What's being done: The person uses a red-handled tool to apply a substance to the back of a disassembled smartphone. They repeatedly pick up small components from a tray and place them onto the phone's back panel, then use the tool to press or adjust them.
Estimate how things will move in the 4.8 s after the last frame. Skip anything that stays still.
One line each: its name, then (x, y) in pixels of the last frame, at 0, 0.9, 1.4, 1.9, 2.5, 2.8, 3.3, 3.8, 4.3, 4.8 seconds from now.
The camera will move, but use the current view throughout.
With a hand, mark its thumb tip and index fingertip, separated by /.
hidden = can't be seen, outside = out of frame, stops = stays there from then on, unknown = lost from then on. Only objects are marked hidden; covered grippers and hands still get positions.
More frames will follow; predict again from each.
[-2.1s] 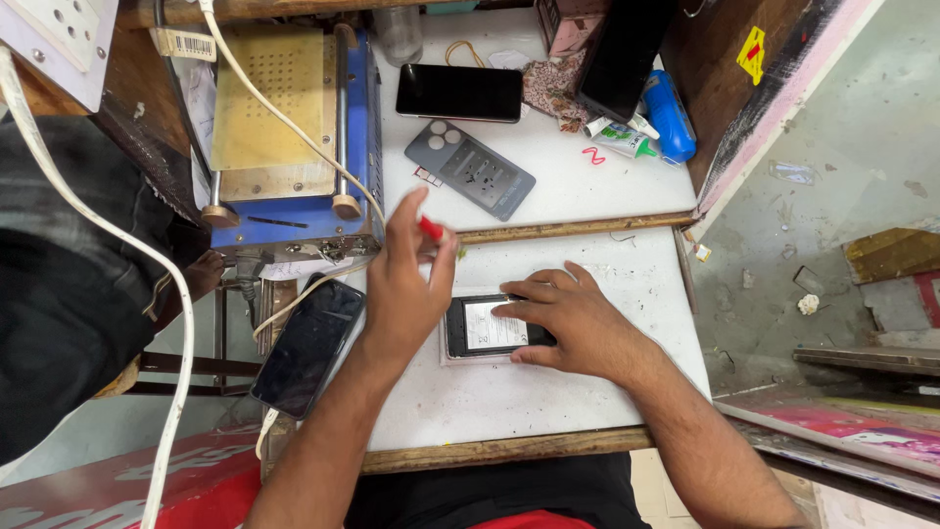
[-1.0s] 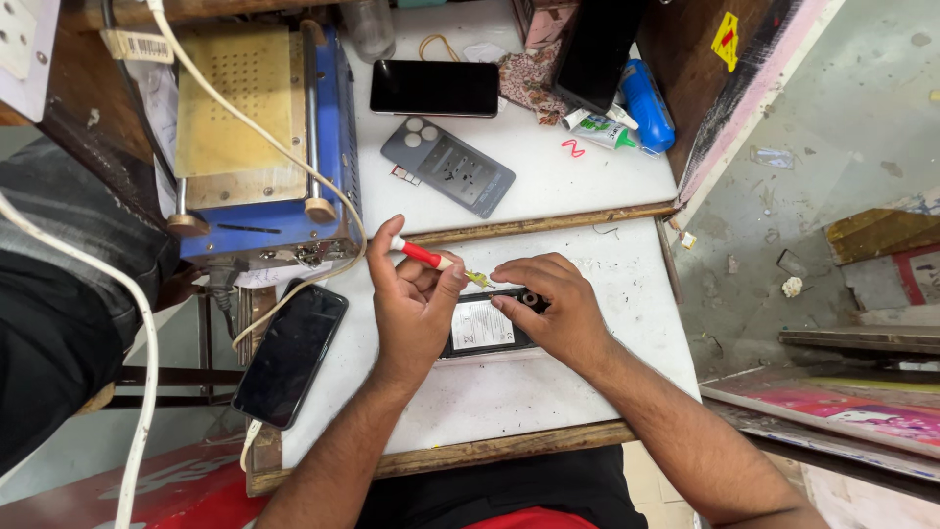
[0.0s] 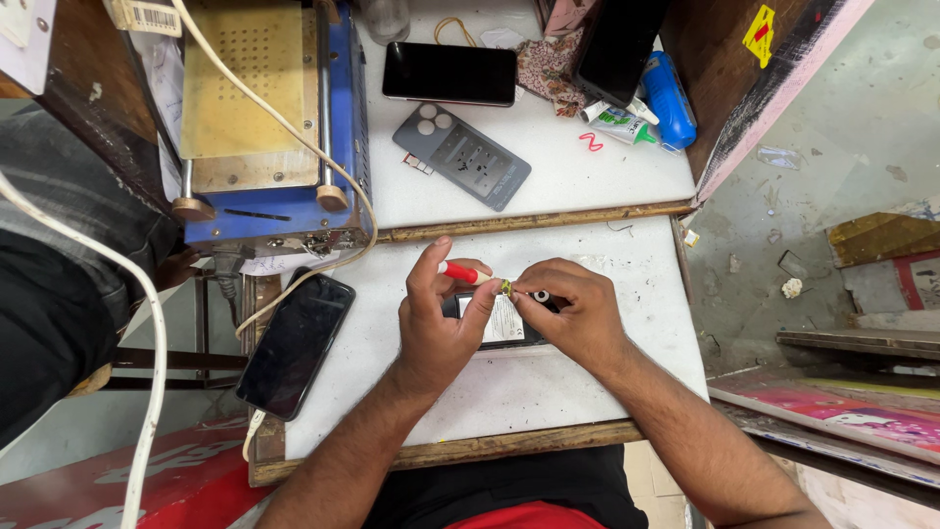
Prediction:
red-handled screwdriver: (470, 276) (415, 277) (420, 276) (432, 274) (447, 272) (454, 271) (452, 273) (450, 274) (450, 278) (439, 299)
left hand: (494, 287)/(448, 245) (438, 282)/(402, 244) (441, 284)/(409, 243) (457, 292)/(466, 260) (467, 288)/(468, 254) (457, 277)/(471, 241) (460, 276)/(472, 244) (455, 274)/(466, 245) (456, 282)/(467, 247) (459, 303)/(417, 273)
right hand: (517, 295)/(517, 289) (528, 284)/(523, 271) (544, 270)/(535, 266) (545, 268)/(536, 266) (549, 247)/(545, 234) (519, 192)/(515, 177) (499, 180)/(495, 173) (482, 179)/(492, 171) (506, 282)/(500, 276) (483, 314)/(488, 300)

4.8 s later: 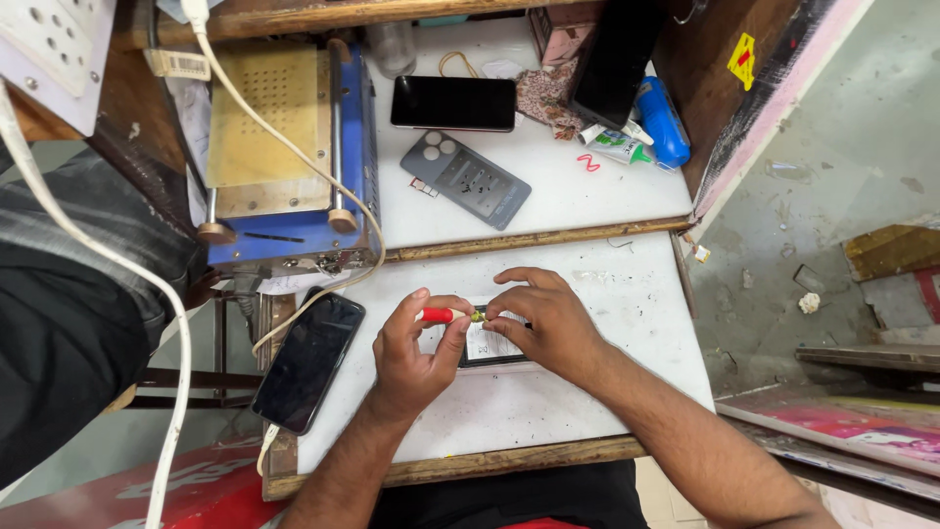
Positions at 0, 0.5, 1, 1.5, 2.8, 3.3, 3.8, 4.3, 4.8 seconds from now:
red-handled screwdriver: (446, 316) (460, 320) (451, 325) (419, 329) (433, 318) (434, 318) (440, 317) (443, 319) (445, 263)
left hand: (466, 320)/(425, 290) (483, 324)/(452, 301) (477, 328)/(435, 302) (444, 328)/(408, 304) (446, 319)/(441, 290) (447, 322)/(442, 294) (457, 319)/(448, 290) (462, 335)/(450, 304) (457, 327)/(461, 301)
right hand: (491, 330)/(495, 317) (493, 332)/(499, 317) (485, 340)/(493, 322) (490, 328)/(488, 302) (490, 334)/(486, 314) (482, 351)/(469, 322) stops

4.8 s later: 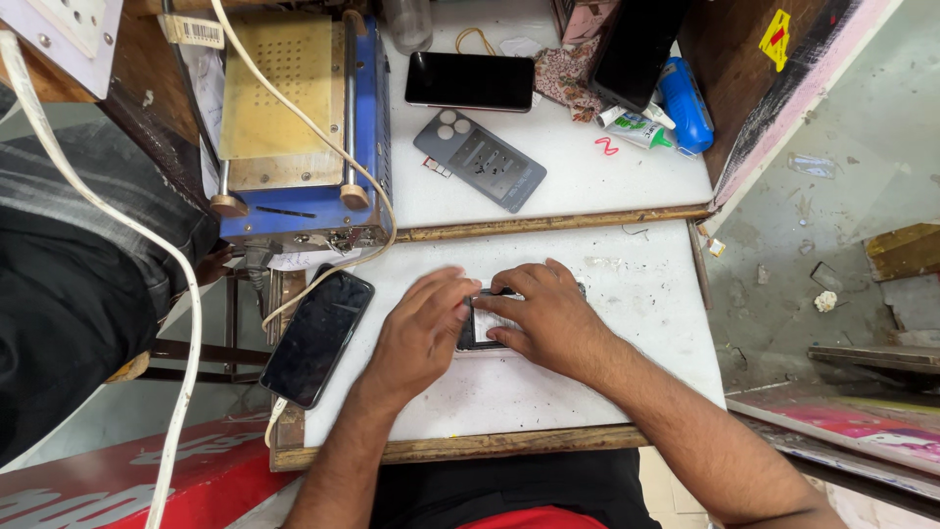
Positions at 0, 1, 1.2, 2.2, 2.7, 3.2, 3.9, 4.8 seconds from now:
red-handled screwdriver: (456, 245) (462, 151) (451, 153) (449, 267) (453, 272) (431, 310) (440, 314) (456, 317)
left hand: (466, 310)/(470, 284) (479, 156)/(448, 111) (469, 155)/(433, 115) (471, 272)/(423, 233) (475, 276)/(427, 237) (449, 311)/(419, 284) (460, 315)/(437, 290) (465, 329)/(491, 300)
right hand: (493, 340)/(478, 306) (495, 306)/(491, 291) (501, 297)/(497, 283) (504, 298)/(507, 287) (499, 300)/(504, 283) (504, 297)/(497, 288) (572, 245)/(547, 251) (580, 231)/(565, 240)

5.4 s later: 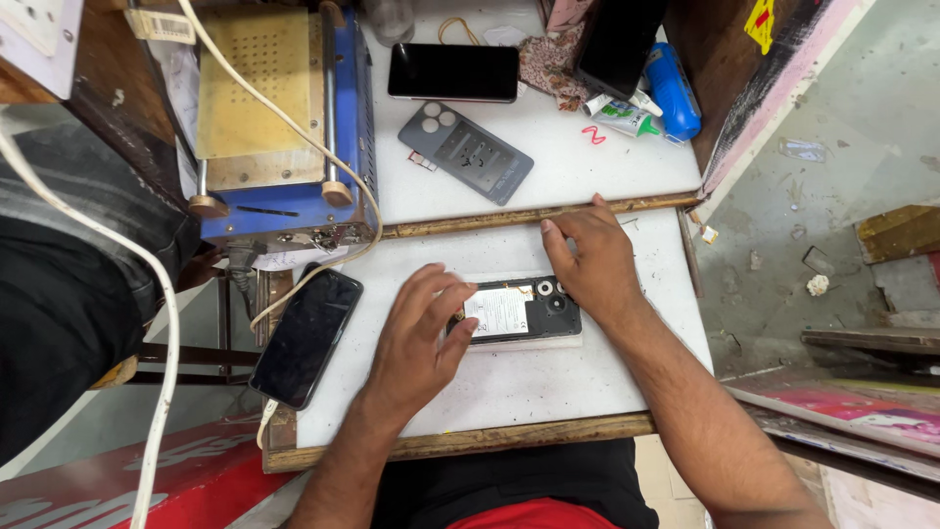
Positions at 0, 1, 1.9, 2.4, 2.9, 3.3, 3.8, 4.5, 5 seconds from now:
red-handled screwdriver: (458, 314) hidden (428, 137) (412, 227) (434, 263) (440, 273) (450, 283) (442, 284) (438, 280)
left hand: (470, 323)/(465, 290) (465, 317)/(465, 281) (439, 147)/(411, 100) (427, 235)/(377, 191) (447, 273)/(402, 229) (458, 286)/(410, 248) (466, 290)/(427, 259) (459, 290)/(415, 259) (459, 282)/(407, 249)
right hand: (549, 225)/(550, 225) (567, 235)/(554, 232) (564, 239)/(567, 222) (533, 266)/(527, 249) (497, 285)/(495, 277) (502, 287)/(501, 278) (501, 288)/(500, 278) (496, 291)/(499, 282) (494, 293)/(497, 284)

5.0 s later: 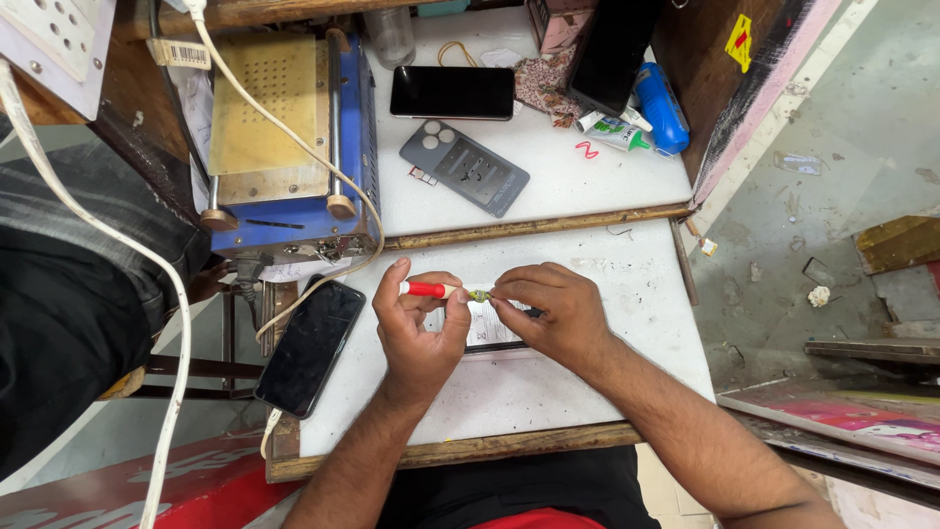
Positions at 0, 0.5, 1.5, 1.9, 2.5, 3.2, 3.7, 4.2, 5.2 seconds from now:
red-handled screwdriver: (439, 291) (439, 295) (423, 354) (431, 356) hidden hidden (447, 332) (444, 332) hidden
left hand: (459, 294)/(408, 261) (461, 294)/(406, 267) (444, 348)/(411, 333) (451, 352)/(424, 337) (456, 347)/(468, 315) (464, 351)/(484, 326) (455, 330)/(460, 308) (460, 342)/(439, 320) (466, 351)/(473, 325)
right hand: (494, 303)/(497, 295) (492, 312)/(495, 290) (497, 324)/(493, 302) (485, 374)/(453, 328) (490, 354)/(472, 306) (492, 352)/(475, 307) (492, 346)/(472, 305) (489, 345)/(473, 306) (470, 352)/(447, 328)

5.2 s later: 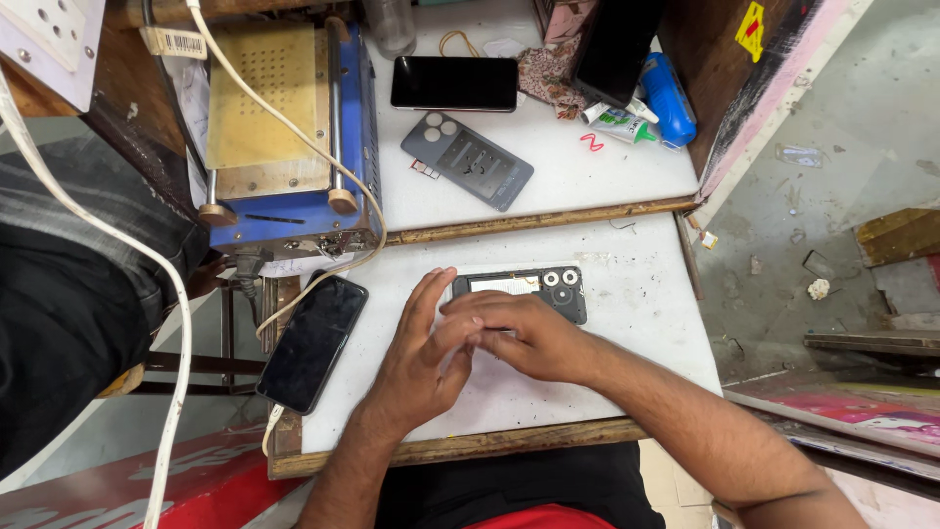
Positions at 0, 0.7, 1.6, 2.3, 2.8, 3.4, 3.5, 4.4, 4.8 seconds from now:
red-handled screwdriver: hidden hidden hidden (446, 312) (423, 133) (420, 140) (426, 160) (468, 246) (482, 258)
left hand: (469, 346)/(476, 321) (472, 340)/(467, 307) (462, 340)/(457, 309) (453, 325)/(442, 286) (436, 139)/(400, 89) (434, 145)/(395, 98) (441, 166)/(396, 121) (482, 257)/(444, 208) (494, 270)/(466, 226)
right hand: (472, 347)/(450, 323) (455, 330)/(423, 284) (444, 340)/(424, 286) (479, 322)/(466, 269) (549, 240)/(540, 226) (532, 255)/(523, 241) (526, 258)/(520, 237) (518, 276)/(519, 267) (521, 277)/(521, 267)

